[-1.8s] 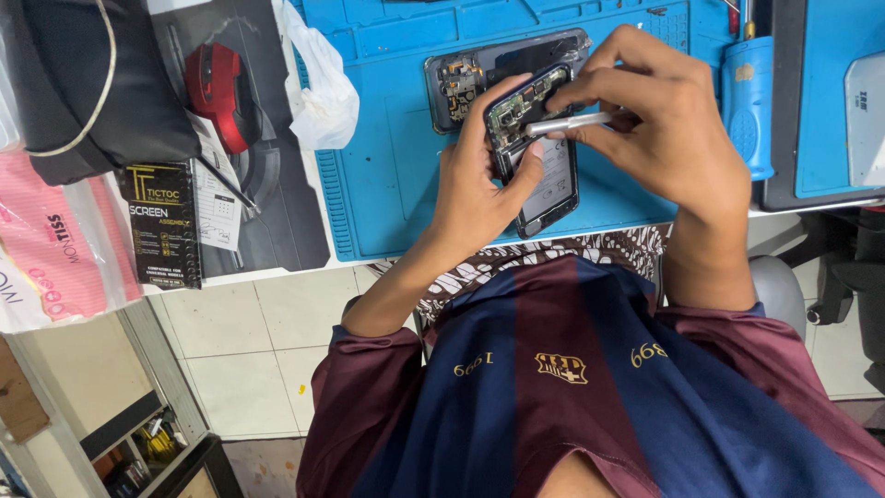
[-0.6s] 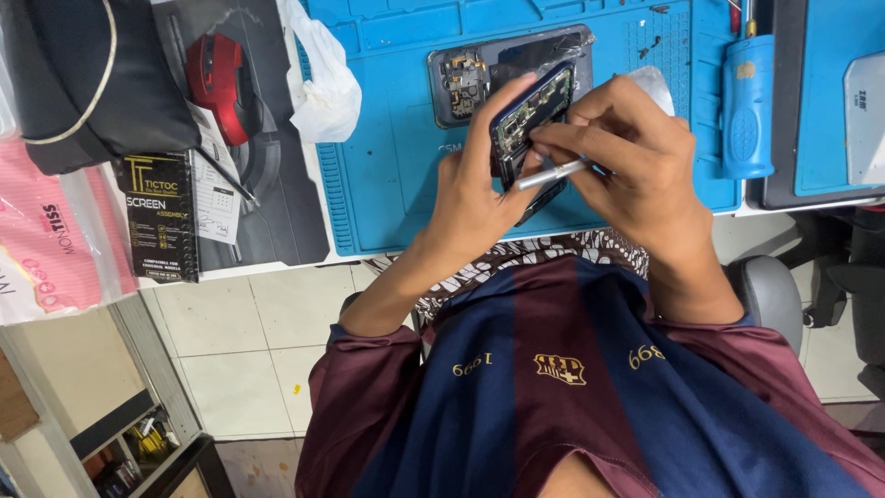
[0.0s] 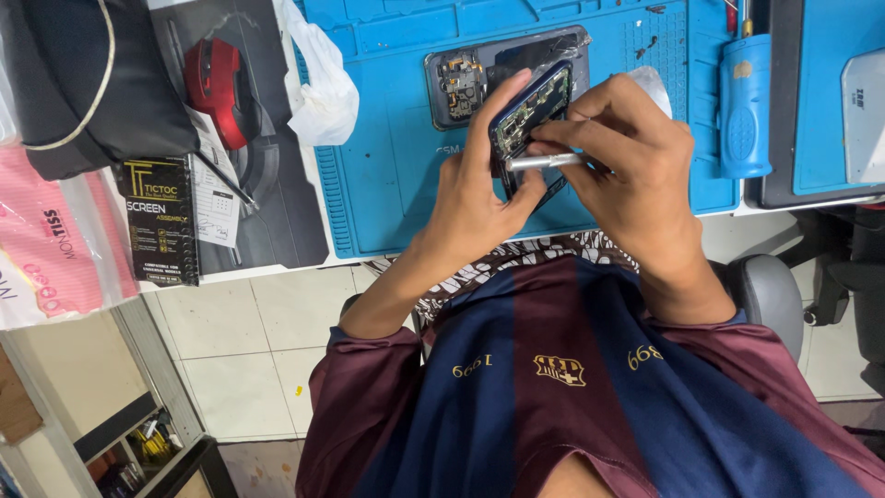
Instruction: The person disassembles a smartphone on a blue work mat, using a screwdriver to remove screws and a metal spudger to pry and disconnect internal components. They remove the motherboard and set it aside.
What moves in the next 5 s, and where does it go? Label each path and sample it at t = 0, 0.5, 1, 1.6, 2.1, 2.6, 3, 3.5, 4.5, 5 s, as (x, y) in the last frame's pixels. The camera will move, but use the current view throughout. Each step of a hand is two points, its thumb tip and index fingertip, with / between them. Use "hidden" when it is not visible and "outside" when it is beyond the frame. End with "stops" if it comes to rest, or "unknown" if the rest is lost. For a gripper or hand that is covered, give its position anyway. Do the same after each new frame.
opened smartphone with exposed motherboard: (530, 144) (531, 144) (534, 143) (540, 153) (538, 153) (538, 163) (529, 155) (528, 151) (521, 156) (512, 146)
silver pen-shaped metal tool: (553, 160) (557, 157) (562, 141) (562, 167) (563, 180) (646, 134) (620, 103) (622, 106) stops
left hand: (537, 164)/(511, 83) (538, 165)/(517, 77) (539, 165)/(522, 76) (543, 175)/(527, 81) (546, 168)/(525, 83) (538, 165)/(523, 82) (524, 128)/(518, 77) (527, 131)/(518, 80) (523, 120)/(530, 85) (503, 109)/(505, 81)
right hand: (538, 149)/(543, 125) (552, 152)/(544, 128) (553, 145)/(551, 126) (545, 158)/(543, 125) (561, 156)/(546, 131) (599, 129)/(620, 85) (631, 120)/(622, 83) (627, 129)/(626, 97) unknown

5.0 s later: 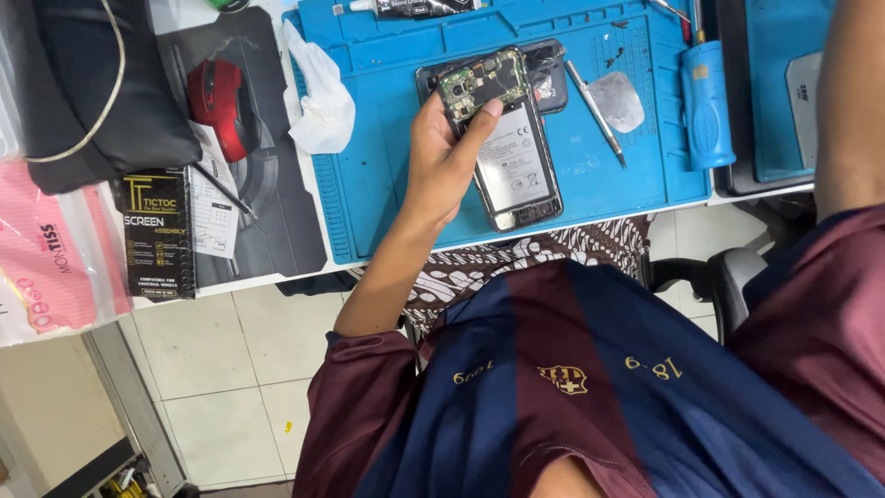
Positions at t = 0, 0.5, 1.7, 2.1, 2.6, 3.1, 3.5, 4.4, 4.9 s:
small flat metal pry pick: hidden hidden (570, 77) (564, 86) (553, 83) (548, 85) (546, 93) (553, 93) (558, 94)
left hand: (495, 107)/(495, 84) (498, 128)/(489, 95) (505, 124)/(480, 87) (505, 124)/(483, 84) (508, 127)/(486, 84) (513, 130)/(491, 94) (520, 134)/(497, 95) stops

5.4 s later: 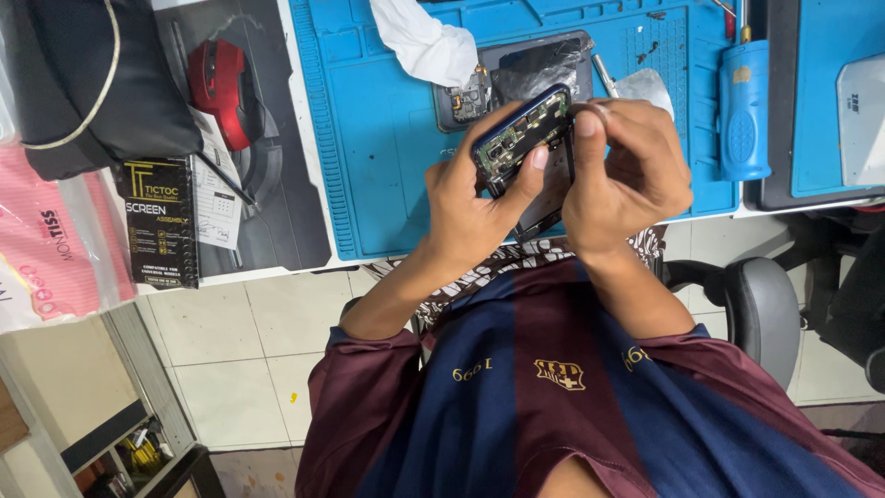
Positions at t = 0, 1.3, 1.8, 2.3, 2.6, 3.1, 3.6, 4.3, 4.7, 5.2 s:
opened smartphone with exposed motherboard: (531, 163) (531, 162) (533, 164) (534, 166) (537, 167) (539, 172) (539, 174) (537, 185) stops
small flat metal pry pick: (581, 111) (579, 106) (587, 100) (591, 96) (594, 95) (596, 100) (597, 109) (621, 125) (596, 137) (588, 147)
left hand: (543, 154)/(519, 106) (542, 155)/(516, 109) (547, 153)/(521, 107) (546, 154)/(525, 103) (548, 154)/(527, 103) (549, 159)/(530, 106) (547, 161)/(531, 108) (540, 166)/(524, 118) (539, 167)/(520, 120) (540, 170)/(520, 125)
right hand: (586, 113)/(598, 111) (581, 110)/(589, 106) (587, 104)/(593, 101) (595, 100)/(597, 95) (597, 99)/(600, 94) (601, 107)/(602, 102) (597, 115)/(607, 111) (632, 123)/(638, 119) (597, 138)/(613, 136) (585, 145)/(605, 152)

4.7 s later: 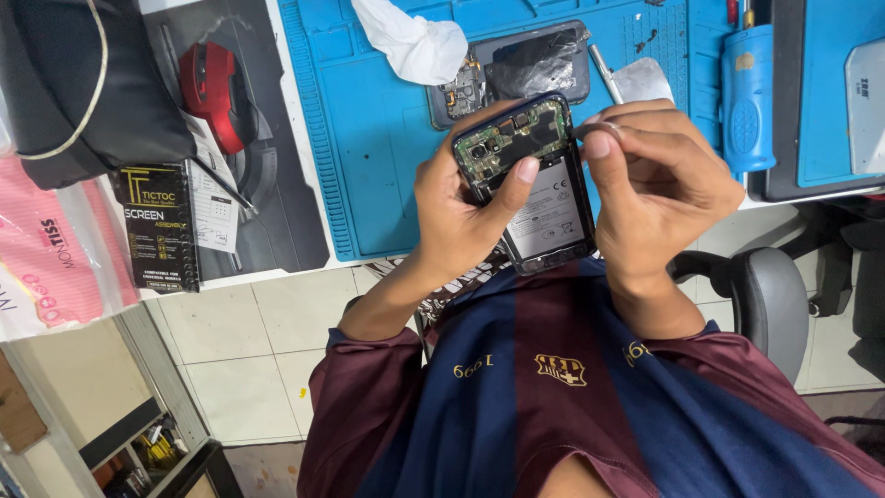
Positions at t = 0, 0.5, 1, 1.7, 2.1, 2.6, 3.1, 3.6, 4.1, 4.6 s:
small flat metal pry pick: (590, 131) (581, 143) (574, 139) (588, 129) (590, 138) (585, 147) (582, 143) (586, 143) (580, 135) (593, 121)
left hand: (532, 164)/(512, 115) (534, 167)/(511, 120) (538, 173)/(508, 123) (536, 166)/(512, 122) (536, 166)/(512, 123) (538, 173)/(514, 124) (541, 175)/(514, 127) (546, 178)/(519, 126) (547, 176)/(518, 128) (542, 168)/(524, 122)
right hand: (592, 133)/(608, 130) (579, 141)/(599, 148) (573, 140)/(593, 147) (588, 132)/(598, 136) (590, 137)/(605, 139) (580, 144)/(601, 148) (580, 142)/(601, 149) (585, 140)/(605, 144) (579, 131)/(600, 138) (593, 121)/(606, 123)

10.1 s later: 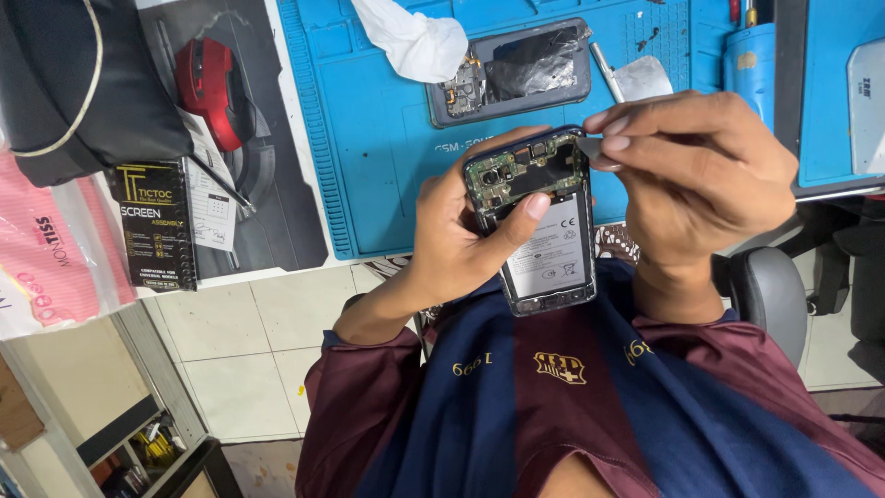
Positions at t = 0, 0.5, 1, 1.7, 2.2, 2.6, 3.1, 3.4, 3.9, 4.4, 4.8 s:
small flat metal pry pick: (590, 145) (576, 153) (571, 144) (581, 134) (590, 126) (599, 121) (590, 141) (578, 150) (592, 123) (605, 117) (606, 119)
left hand: (543, 203)/(534, 143) (544, 206)/(533, 145) (545, 196)/(529, 141) (547, 193)/(535, 135) (552, 198)/(538, 138) (553, 199)/(538, 138) (553, 199)/(542, 131) (549, 195)/(535, 129) (553, 193)/(543, 130) (561, 195)/(554, 127) (570, 205)/(554, 113)
right hand: (585, 134)/(613, 134) (574, 141)/(588, 144) (573, 126)/(582, 133) (591, 119)/(601, 121) (600, 111)/(609, 110) (600, 107)/(617, 100) (594, 126)/(615, 130) (582, 133)/(586, 140) (605, 113)/(607, 116) (610, 113)/(612, 94) (610, 111)/(602, 84)

